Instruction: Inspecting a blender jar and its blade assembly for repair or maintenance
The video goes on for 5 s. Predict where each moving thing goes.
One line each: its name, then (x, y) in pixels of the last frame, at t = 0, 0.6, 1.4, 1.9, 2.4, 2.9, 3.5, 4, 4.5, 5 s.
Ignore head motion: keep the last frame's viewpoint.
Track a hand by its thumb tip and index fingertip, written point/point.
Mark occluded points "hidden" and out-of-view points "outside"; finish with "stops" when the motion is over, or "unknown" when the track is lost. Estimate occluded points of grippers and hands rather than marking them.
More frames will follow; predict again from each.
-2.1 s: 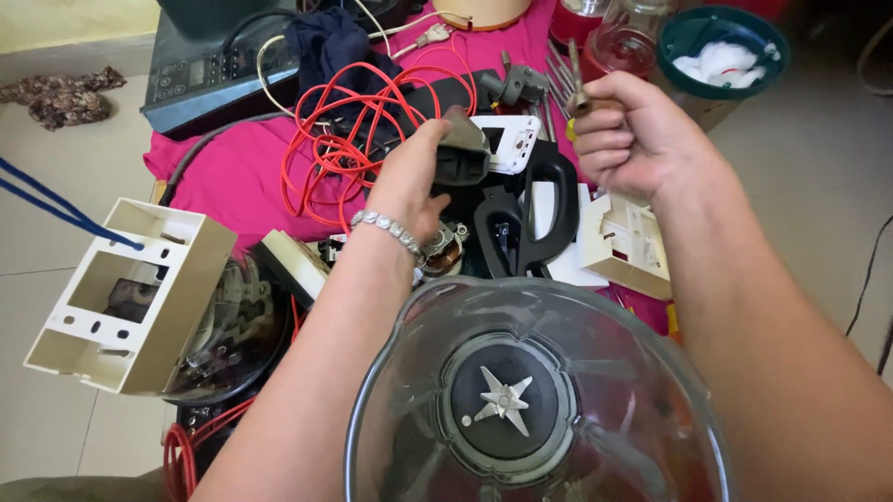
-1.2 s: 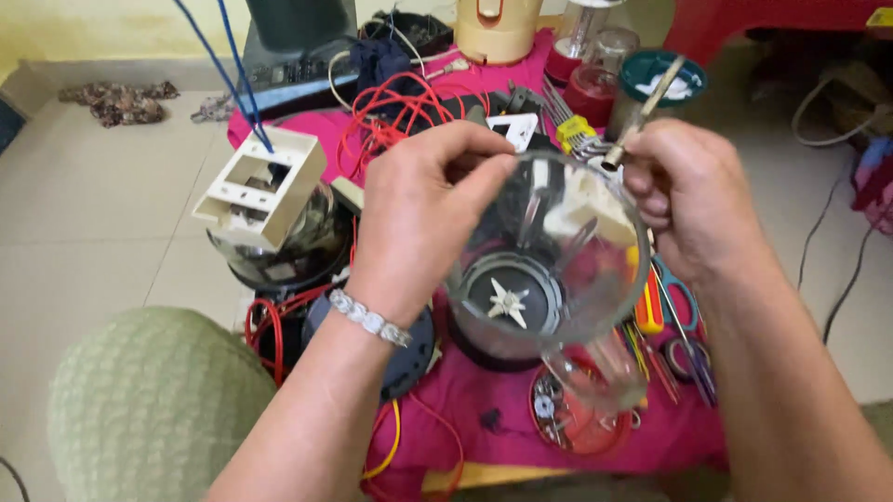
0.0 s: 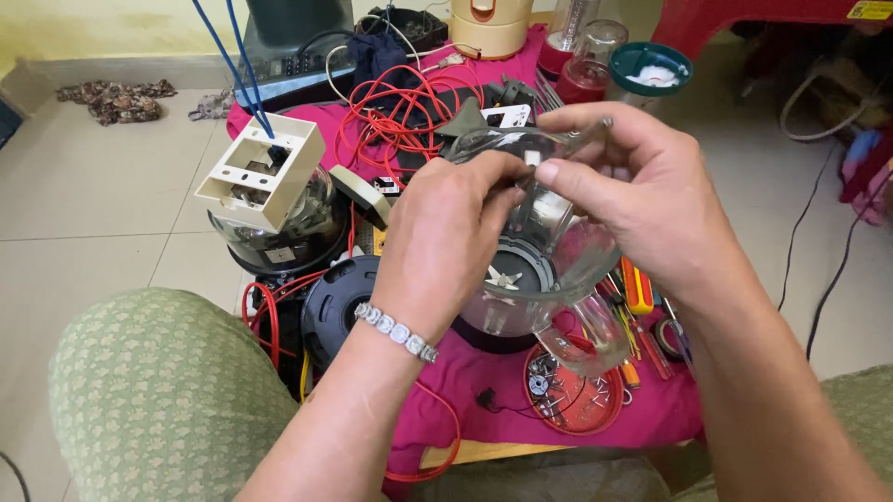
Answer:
glass blender jar: (530, 248) (530, 248) (530, 248) (530, 248) (551, 249) (592, 279) (602, 296) (607, 318) stops
short metal socket wrench: (572, 146) (561, 160) (529, 203) hidden hidden hidden hidden hidden hidden hidden
left hand: (513, 199)/(517, 176) (512, 195)/(515, 163) (493, 192)/(512, 166) (389, 222)/(435, 218) (425, 254)/(487, 318) (480, 230)/(494, 275) (489, 268)/(523, 282) (496, 280)/(521, 291) (498, 265)/(463, 308) (496, 273)/(461, 312)
right hand: (551, 176)/(544, 124) (550, 180)/(538, 151) (563, 214)/(555, 212) (504, 229)/(510, 226) (531, 256)/(534, 275) (560, 309)/(565, 322) (585, 285)/(590, 313) (567, 301)/(569, 328) (560, 304)/(560, 323) (555, 304)/(557, 315)

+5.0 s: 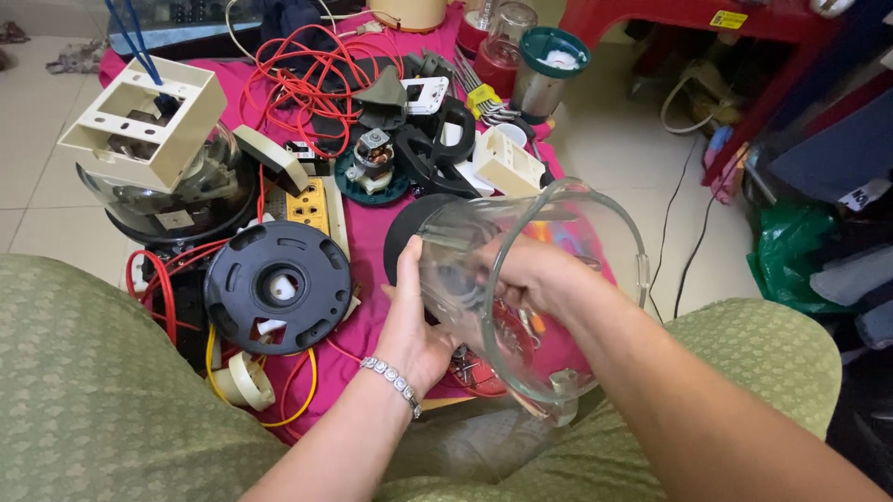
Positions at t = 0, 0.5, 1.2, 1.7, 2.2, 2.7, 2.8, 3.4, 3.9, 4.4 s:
glass blender jar: (519, 282) (512, 279) (512, 280) (516, 283) (520, 282) (499, 235) (491, 220) (455, 205) stops
short metal socket wrench: hidden hidden hidden hidden hidden hidden (455, 215) (439, 150) (462, 135) (448, 121)
left hand: (419, 234)/(386, 281) (411, 232)/(383, 280) (411, 234)/(381, 283) (417, 239)/(384, 284) (422, 237)/(389, 281) (398, 204)/(411, 258) (389, 200)/(415, 247) (361, 215)/(396, 247) (380, 173)/(388, 130) (448, 160)/(437, 143)
right hand: (477, 269)/(479, 280) (454, 267)/(455, 280) (454, 261)/(451, 288) (434, 247)/(443, 269) (445, 249)/(450, 236) (465, 246)/(461, 240) (476, 227)/(466, 220) (454, 173)/(435, 161) (464, 161)/(451, 138) (481, 135)/(463, 102)

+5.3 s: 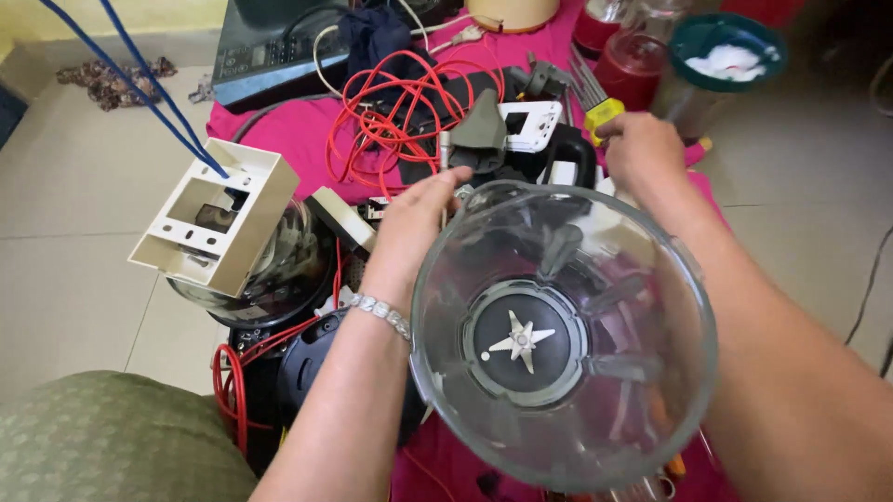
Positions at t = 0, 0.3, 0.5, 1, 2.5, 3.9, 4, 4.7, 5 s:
glass blender jar: (555, 335) (555, 335) (555, 335) (555, 335) (555, 335) (564, 324) (565, 328) (575, 345) (574, 349)
short metal socket wrench: (445, 170) (464, 177) (465, 179) (467, 188) (464, 199) (439, 215) (433, 222) (430, 275) (430, 278)
long L-shaped socket wrench: hidden hidden hidden hidden hidden (697, 156) (720, 145) (719, 179) (722, 205)
left hand: (450, 178)/(457, 171) (472, 190)/(476, 187) (465, 196)/(482, 198) (467, 207)/(484, 207) (464, 216)/(484, 219) (448, 236)/(453, 229) (445, 244)/(452, 235) (443, 287)/(439, 274) (443, 294)/(435, 279)
right hand: (618, 135)/(597, 130) (603, 148)/(580, 137) (588, 149)/(588, 143) (602, 157)/(599, 156) (603, 175)/(613, 166) (713, 198)/(679, 187) (709, 232)/(688, 257) (727, 262)/(693, 242) (737, 254)/(710, 248)

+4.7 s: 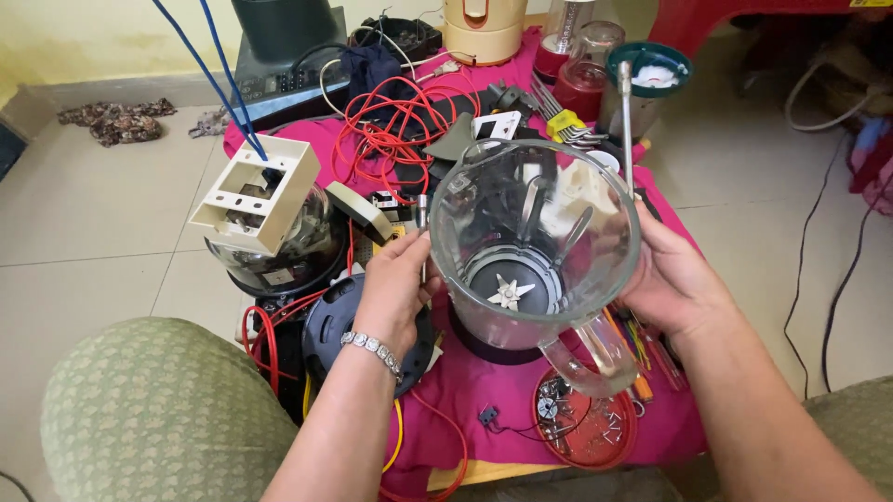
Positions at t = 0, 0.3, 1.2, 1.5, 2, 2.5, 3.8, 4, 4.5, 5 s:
short metal socket wrench: (423, 230) (422, 233) (421, 236) (421, 235) (422, 239) (415, 241) (562, 455) (626, 408) (600, 292) hidden
long L-shaped socket wrench: (628, 142) (632, 161) (670, 124) (656, 137) (640, 150) (639, 238) (679, 264) (691, 271) (669, 283) (629, 296)
left hand: (433, 234)/(429, 234) (433, 240)/(426, 239) (421, 245)/(433, 239) (421, 244)/(431, 239) (421, 249)/(432, 244) (419, 260)/(413, 253) (562, 461)/(565, 463) (630, 418)/(631, 415) (610, 314)/(602, 287) (643, 315)/(650, 303)
right hand: (641, 202)/(618, 192) (647, 196)/(629, 194) (657, 188)/(647, 162) (644, 197)/(639, 172) (636, 207)/(630, 181) (648, 222)/(632, 225) (711, 282)/(697, 291) (724, 289)/(718, 308) (694, 302)/(694, 312) (684, 306)/(671, 325)

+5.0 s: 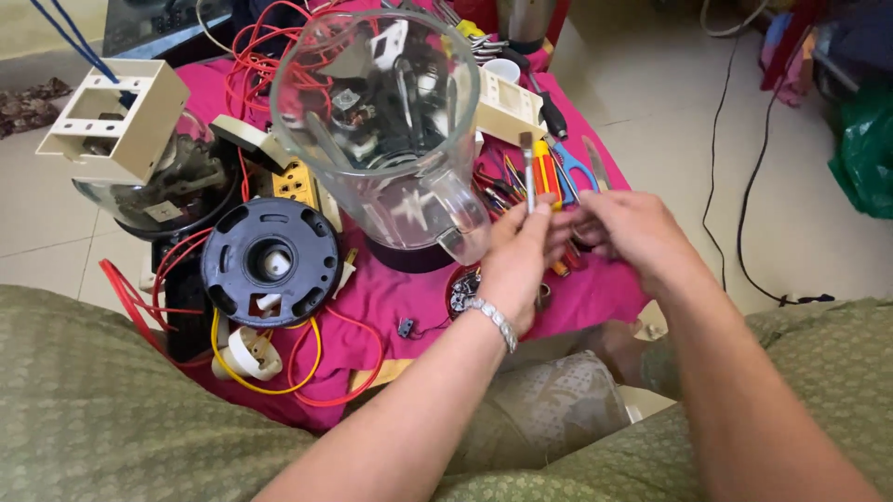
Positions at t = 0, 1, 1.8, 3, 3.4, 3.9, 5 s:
long L-shaped socket wrench: (530, 192) (298, 246) (302, 258) (296, 274) (263, 287) (281, 270) (264, 283)
thin metal rod tool: hidden (598, 185) (472, 242) (419, 285) (404, 294) (395, 284) (388, 282)
left hand: (542, 206)/(553, 198) (303, 261)/(315, 231) (309, 275)/(319, 240) (335, 270)/(334, 246) (334, 266)/(332, 247) (323, 255)/(322, 234) (323, 254)/(317, 234)
right hand: (584, 197)/(577, 220) (615, 190)/(590, 173) (567, 268)/(544, 278) (496, 311)/(495, 338) (478, 342)/(459, 346) (470, 337)/(456, 337) (456, 329)/(449, 336)

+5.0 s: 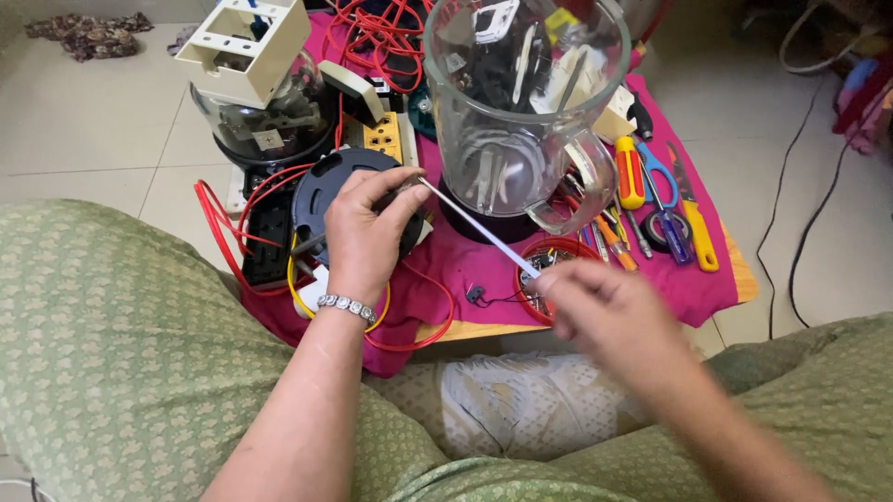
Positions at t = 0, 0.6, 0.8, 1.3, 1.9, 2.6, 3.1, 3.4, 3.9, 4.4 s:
thin metal rod tool: (481, 230) (493, 230) (467, 265) (493, 228) (474, 225) (465, 229) (460, 220) (473, 227) (496, 233) (482, 242)
left hand: (422, 194)/(418, 175) (429, 200)/(426, 182) (426, 192)/(418, 173) (407, 183)/(417, 166) (412, 186)/(419, 173) (408, 181)/(413, 167) (410, 186)/(407, 163) (400, 181)/(403, 157) (426, 206)/(426, 181) (427, 204)/(423, 185)
right hand: (543, 284)/(532, 291) (564, 281)/(553, 297) (518, 317)/(503, 330) (567, 288)/(547, 293) (543, 282)/(527, 286) (524, 293)/(505, 301) (519, 288)/(502, 288) (530, 298)/(516, 299) (566, 288)/(554, 284) (546, 298)/(527, 312)

